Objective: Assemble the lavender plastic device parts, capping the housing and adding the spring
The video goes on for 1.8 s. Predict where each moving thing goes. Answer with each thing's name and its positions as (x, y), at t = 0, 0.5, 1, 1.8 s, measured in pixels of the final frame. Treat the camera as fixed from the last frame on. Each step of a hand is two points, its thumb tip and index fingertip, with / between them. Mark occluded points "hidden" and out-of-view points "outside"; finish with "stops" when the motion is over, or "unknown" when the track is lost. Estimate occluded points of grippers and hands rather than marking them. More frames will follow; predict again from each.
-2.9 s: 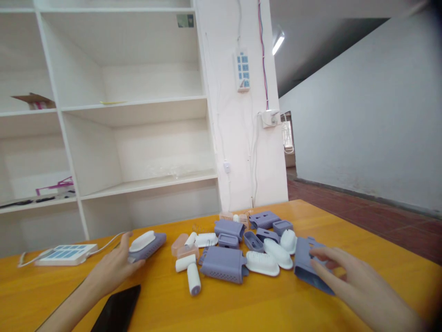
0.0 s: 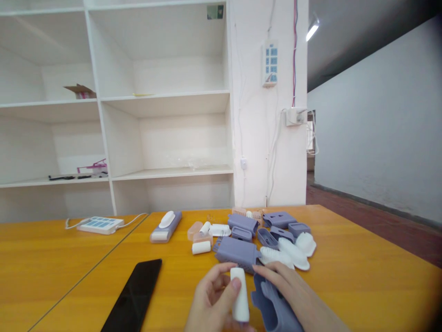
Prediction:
lavender housing with keyhole slots: (278, 305) (294, 292) (270, 303) (278, 308)
white cylindrical roller: (240, 294) (234, 305) (239, 311) hidden
left hand: (240, 278)/(239, 268) (233, 275)/(236, 276) outside/(249, 294) unknown
right hand: (272, 327)/(253, 269) (288, 252)/(286, 250) (269, 259)/(268, 288) (268, 325)/(267, 269)

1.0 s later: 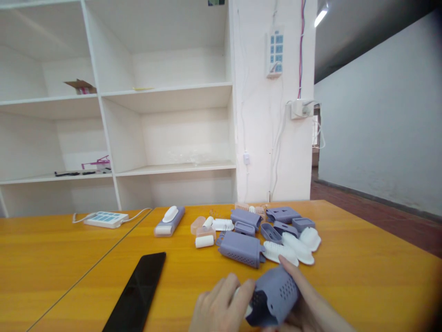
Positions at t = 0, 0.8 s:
lavender housing with keyhole slots: (274, 295) (282, 301)
right hand: (272, 253)/(271, 281) (271, 317)/(270, 263)

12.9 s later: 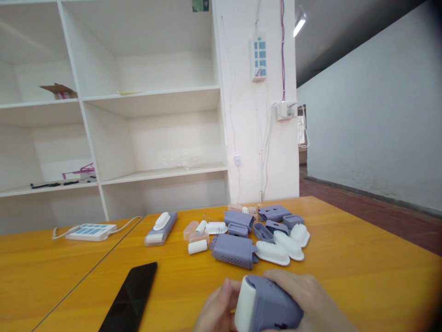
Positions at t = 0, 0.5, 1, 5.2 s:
left hand: (233, 289)/(253, 296) (230, 279)/(254, 299) (238, 287)/(251, 300) unknown
right hand: outside/(261, 295) (266, 327)/(262, 294) (264, 323)/(263, 297) outside/(261, 300)

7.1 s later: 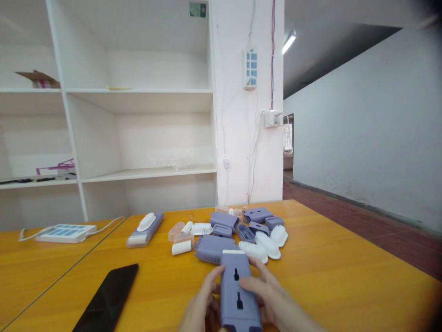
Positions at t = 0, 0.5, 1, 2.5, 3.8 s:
lavender housing with keyhole slots: (239, 291) (235, 296) stops
white cylindrical roller: (233, 253) (237, 264) (236, 267) (243, 274) (238, 271)
left hand: (234, 321)/(228, 270) (224, 317)/(226, 279) unknown
right hand: (239, 276)/(242, 257) (242, 264)/(246, 274) (240, 267)/(239, 283) (246, 261)/(246, 282) (242, 274)/(238, 272)

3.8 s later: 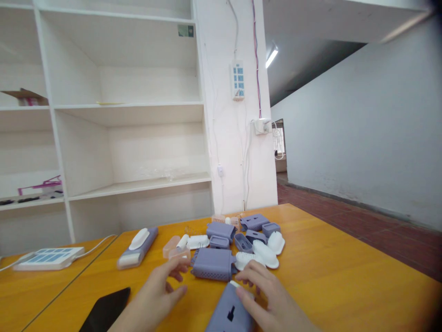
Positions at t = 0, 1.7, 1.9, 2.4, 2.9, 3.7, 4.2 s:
lavender perforated housing: (213, 264) hidden (157, 259) (150, 267) stops
small flat lavender plate: hidden (196, 257) (196, 257) (196, 257) (199, 254) (209, 267) (198, 272)
thin metal coil spring: hidden (218, 256) (218, 256) (218, 256) (221, 255) (257, 241) (224, 264)
right hand: (239, 289)/(235, 287) (240, 288)/(237, 294) (241, 291)/(238, 296) (223, 262)/(222, 260) (224, 251)/(227, 251) (259, 224)/(258, 232) (236, 251)/(235, 255)

